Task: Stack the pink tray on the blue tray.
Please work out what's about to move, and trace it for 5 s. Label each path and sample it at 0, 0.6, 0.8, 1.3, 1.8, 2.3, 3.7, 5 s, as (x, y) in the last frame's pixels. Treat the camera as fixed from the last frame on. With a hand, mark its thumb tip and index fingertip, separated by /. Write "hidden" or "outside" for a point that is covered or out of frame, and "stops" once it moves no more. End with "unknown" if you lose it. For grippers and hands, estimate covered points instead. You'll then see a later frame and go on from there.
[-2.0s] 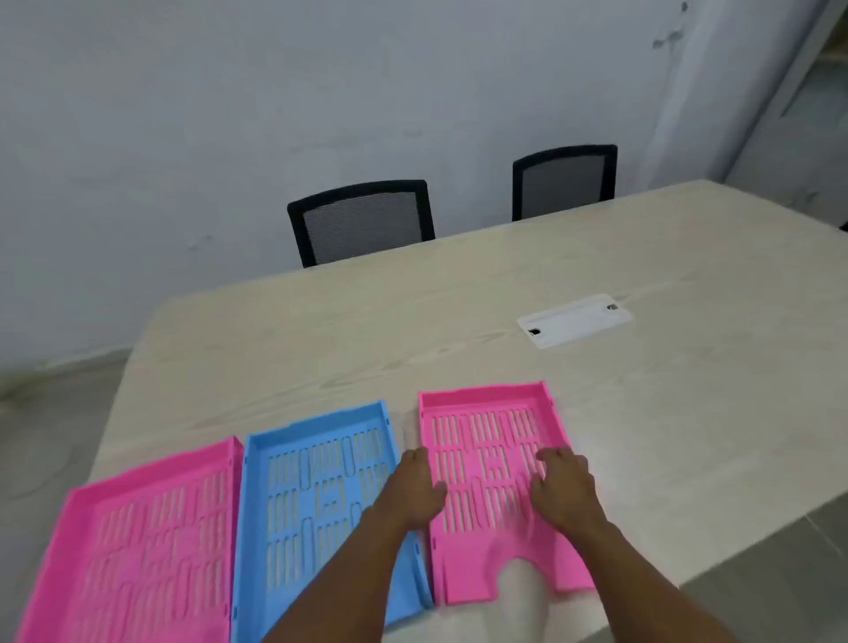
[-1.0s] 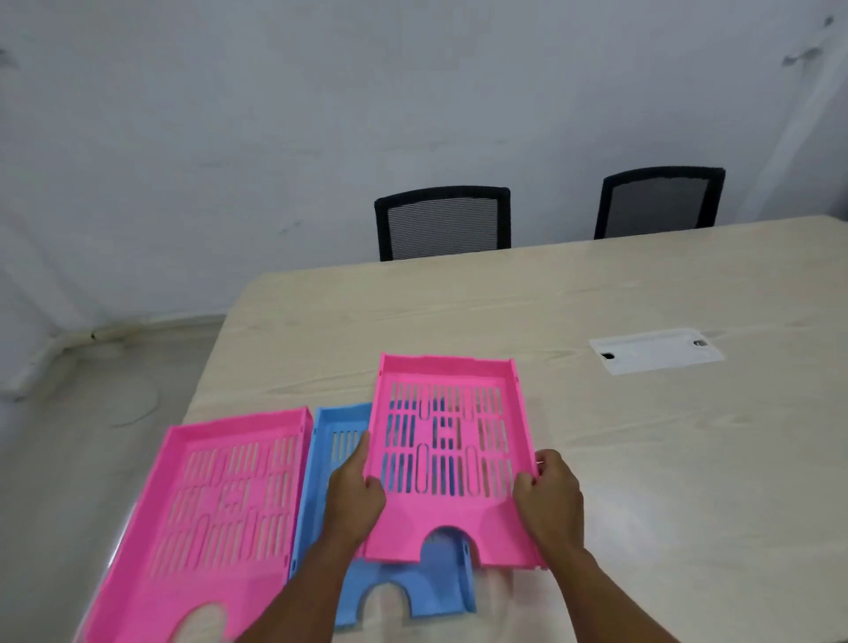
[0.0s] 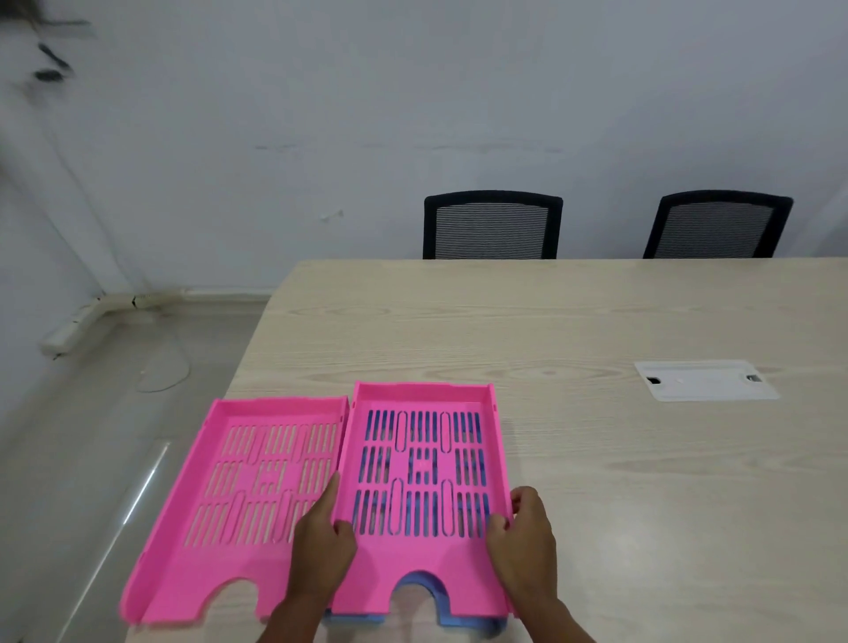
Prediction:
pink plastic tray: (261, 493) (261, 493) (261, 493) (261, 493) (261, 493) (261, 493) (277, 428) (434, 460)
left hand: (341, 527)/(333, 471) (337, 521)/(329, 469) (339, 517)/(330, 469) (287, 513)/(284, 490) (209, 523)/(215, 503) (152, 531)/(147, 506) (144, 526)/(151, 531) (351, 527)/(352, 499)
right hand: (500, 518)/(504, 512) (496, 517)/(497, 513) (490, 514)/(494, 510) (489, 504)/(495, 496) (467, 480)/(478, 455) (306, 466)/(318, 442) (348, 458)/(353, 431) (528, 493)/(520, 479)

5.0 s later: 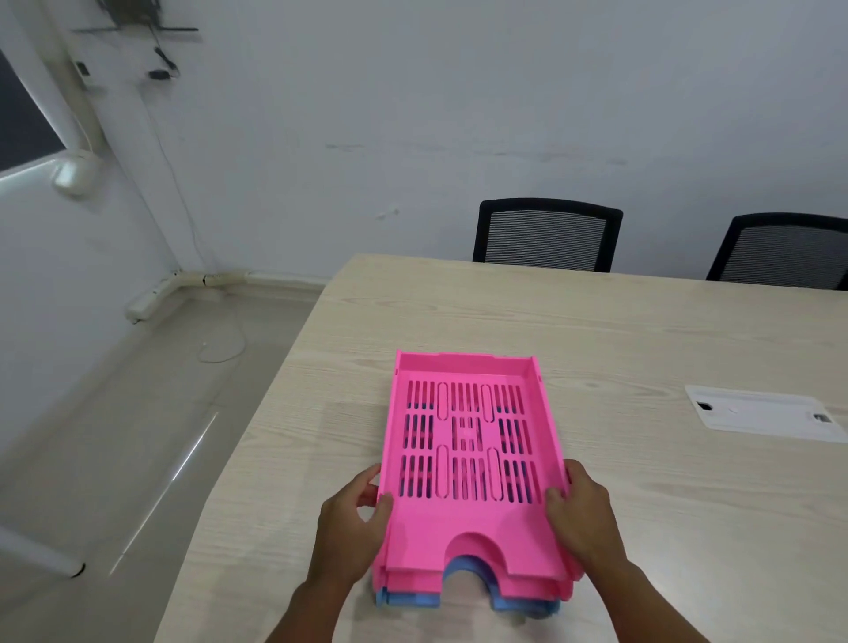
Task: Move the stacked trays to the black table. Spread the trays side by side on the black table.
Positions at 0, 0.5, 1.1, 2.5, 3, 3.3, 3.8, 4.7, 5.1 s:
pink plastic tray: (469, 480) (469, 480) (468, 477) (331, 533) (60, 614) outside outside outside outside
blue plastic tray: (468, 499) (468, 499) (467, 497) (339, 554) (94, 626) outside outside outside outside
pink plastic tray: (468, 451) (467, 451) (467, 453) (320, 513) (32, 599) outside outside outside outside
left hand: (387, 496)/(390, 470) (387, 469)/(378, 494) (400, 452)/(414, 466) (231, 573)/(260, 567) outside outside outside outside outside
right hand: (558, 492)/(552, 478) (568, 466)/(543, 481) (557, 459)/(526, 478) (406, 476)/(384, 498) (137, 525)/(111, 567) outside outside outside outside

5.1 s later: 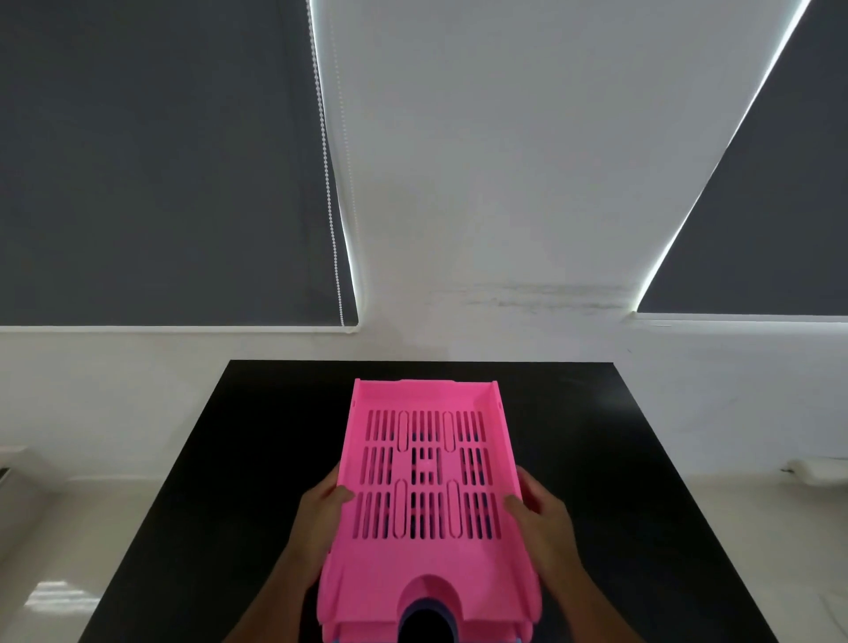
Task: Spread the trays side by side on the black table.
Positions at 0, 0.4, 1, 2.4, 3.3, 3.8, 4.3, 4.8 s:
pink plastic tray: (425, 504) (425, 504) (425, 504) (425, 504) (427, 503) (366, 491) (250, 519) (245, 534)
pink plastic tray: (425, 484) (441, 450) (583, 454) (599, 515) stops
left hand: (351, 496)/(368, 471) (374, 448)/(389, 429) (536, 442)/(544, 419) (563, 493)/(559, 465) (368, 510)/(364, 489) (288, 497)/(299, 495) (131, 550)/(153, 536) (129, 572)/(149, 573)
right hand: (503, 501)/(504, 470) (523, 465)/(509, 447) (679, 477)/(663, 463) (674, 509)/(671, 497) (501, 512)/(502, 497) (445, 490)/(434, 497) (318, 516)/(313, 501) (298, 544)/(312, 501)

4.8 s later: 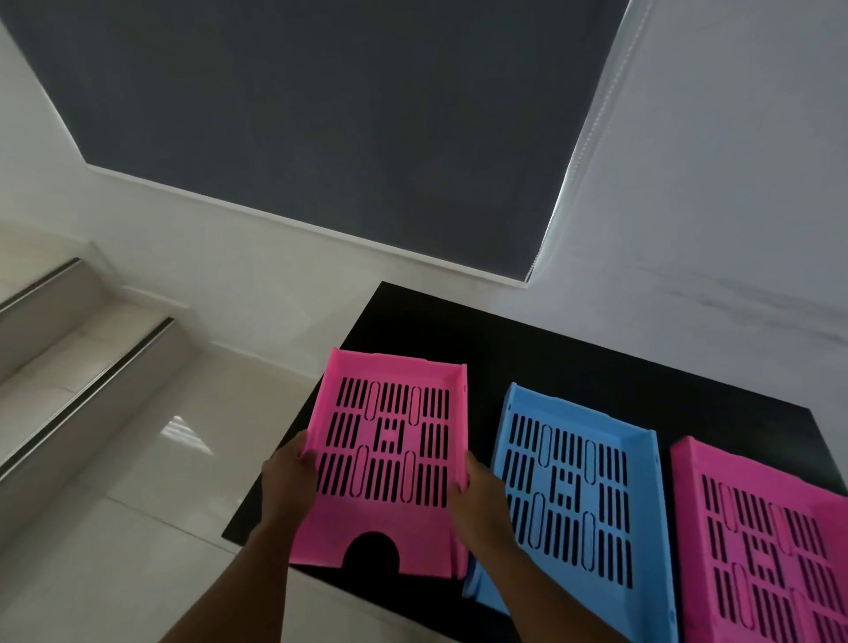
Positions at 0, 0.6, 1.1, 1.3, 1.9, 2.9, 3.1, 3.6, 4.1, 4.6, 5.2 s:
pink plastic tray: (387, 451) (388, 448) (388, 448) (388, 448) (413, 451) (420, 461) (423, 461) (436, 441) (458, 396) (463, 378) (464, 374)
blue plastic tray: (566, 505) (566, 505) (566, 505) (566, 505) (580, 514) (585, 518) (588, 518) (595, 496) (603, 445) (604, 415) (608, 414)
pink plastic tray: (768, 570) (768, 570) (768, 570) (768, 570) (753, 573) (746, 569) (748, 571) (751, 549) (748, 503) (739, 459) (744, 459)
left hand: (306, 451)/(321, 459) (398, 448)/(385, 418) (509, 496)/(469, 448) (509, 495)/(477, 457) (511, 504)/(493, 476) (517, 512)/(520, 537) (518, 511)/(523, 534) (531, 484)/(531, 501) (549, 427)/(540, 436) (550, 400)/(550, 415) (556, 417)/(540, 412)
right hand: (451, 484)/(465, 447) (525, 482)/(516, 460) (656, 552)/(688, 536) (660, 569)/(704, 553) (675, 590)/(688, 553) (682, 594)/(679, 579) (683, 596)/(679, 573) (690, 569)/(687, 544) (689, 509)/(684, 500) (686, 466)/(677, 463) (690, 480)/(684, 478)

